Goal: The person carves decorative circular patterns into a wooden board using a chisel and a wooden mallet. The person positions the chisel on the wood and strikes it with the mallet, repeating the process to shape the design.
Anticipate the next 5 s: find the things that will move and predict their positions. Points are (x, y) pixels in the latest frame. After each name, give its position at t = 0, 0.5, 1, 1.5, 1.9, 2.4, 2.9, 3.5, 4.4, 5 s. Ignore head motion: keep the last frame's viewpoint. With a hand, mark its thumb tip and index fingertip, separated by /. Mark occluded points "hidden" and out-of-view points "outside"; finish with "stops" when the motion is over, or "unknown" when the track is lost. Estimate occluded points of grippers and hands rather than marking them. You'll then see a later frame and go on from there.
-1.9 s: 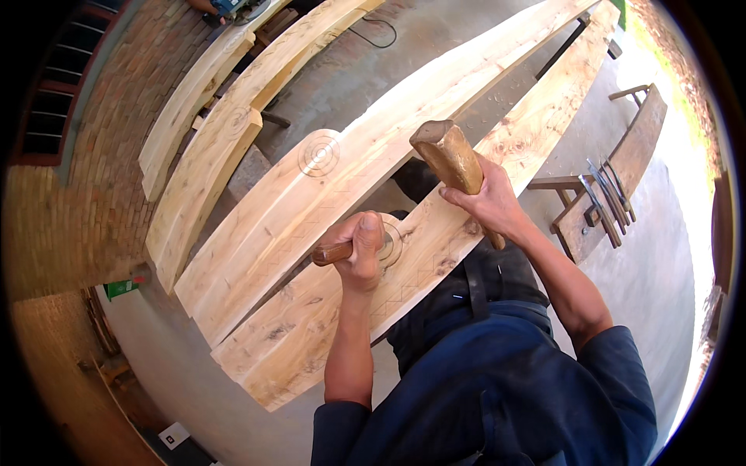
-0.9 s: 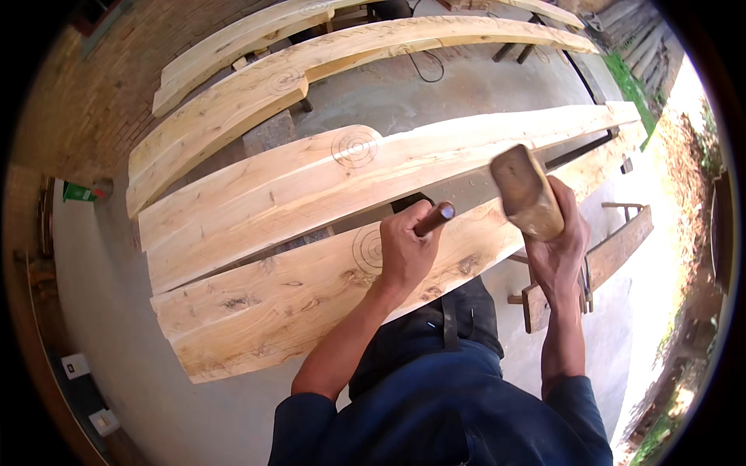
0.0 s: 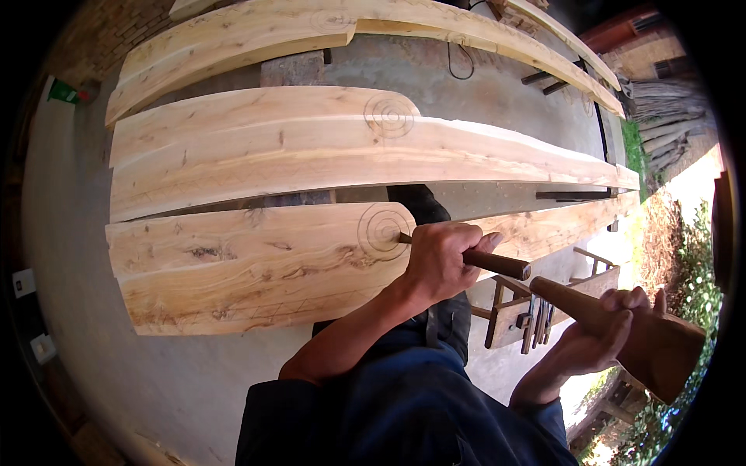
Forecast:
wooden mallet: (629, 332) (587, 258) (468, 231) (477, 240) (477, 240) (477, 240) (477, 240) (477, 240) (477, 240) (469, 239)
chisel with dark reddish-brown handle: (464, 255) (460, 254) (464, 321) (488, 333) (494, 336) (510, 326) stops
chisel with golden-brown handle: (529, 324) (529, 324) (529, 324) (529, 324) (529, 324) (529, 324) (529, 324) (523, 318) (478, 332) (308, 179)
left hand: (495, 237)/(463, 254) (487, 235)/(456, 255) (476, 329)/(468, 321) (478, 356)/(493, 356) (478, 362)/(494, 362) (447, 336)/(454, 332) (444, 334)/(449, 332) (445, 334)/(450, 332) (452, 319)/(477, 302) (351, 201)/(335, 198)
right hand: (601, 288)/(636, 271) (560, 263)/(596, 241) (448, 243)/(478, 206) (494, 315)/(473, 317) (492, 322)/(482, 321) (503, 321)/(505, 321) (506, 319)/(508, 319) (526, 321)/(523, 324) (471, 328)/(472, 319) (447, 222)/(472, 194)

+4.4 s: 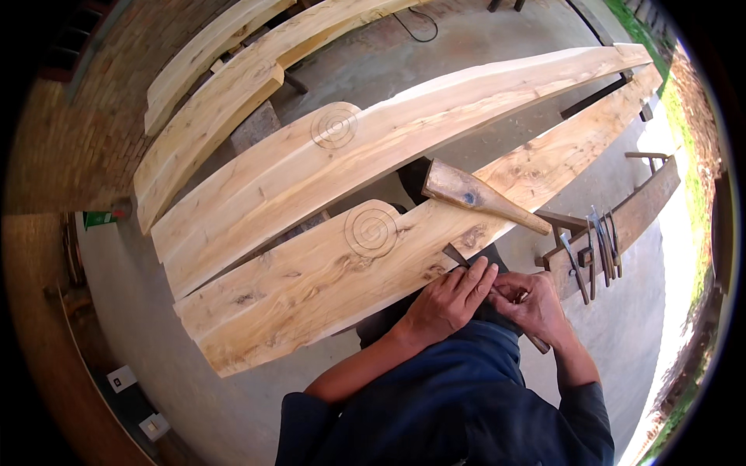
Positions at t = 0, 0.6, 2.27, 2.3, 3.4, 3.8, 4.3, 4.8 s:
wooden mallet: (476, 196) (472, 200) (457, 190) (457, 189) (385, 120) (370, 131) outside (366, 125)
chisel with golden-brown handle: (499, 301) (272, 220) (300, 202) (298, 201) hidden hidden (322, 192) (326, 199)
left hand: (471, 292)/(490, 267) (323, 219)/(311, 221) (347, 209)/(330, 208) (347, 209)/(329, 207) (362, 228)/(346, 217) (335, 189)/(311, 147) (328, 151)/(325, 198) (346, 163)/(335, 208)
right hand: (494, 297)/(495, 286) (431, 195)/(438, 157) (454, 191)/(461, 166) (456, 182)/(456, 164) (312, 167)/(300, 144) (315, 168)/(306, 141) (322, 71)/(331, 38) (340, 118)/(327, 107)

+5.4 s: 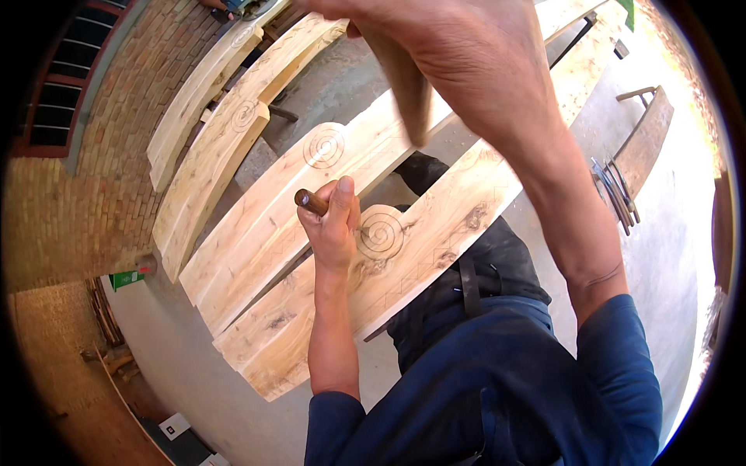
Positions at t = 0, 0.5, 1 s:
wooden mallet: (385, 52) (358, 160) (447, 191)
chisel with golden-brown handle: (326, 212) (328, 216) (304, 253)
left hand: (342, 177)/(342, 219) (344, 176)/(344, 217) (264, 229)/(293, 264)
right hand: (347, 52)/(324, 14) (351, 162)/(337, 140) (432, 200)/(438, 180)

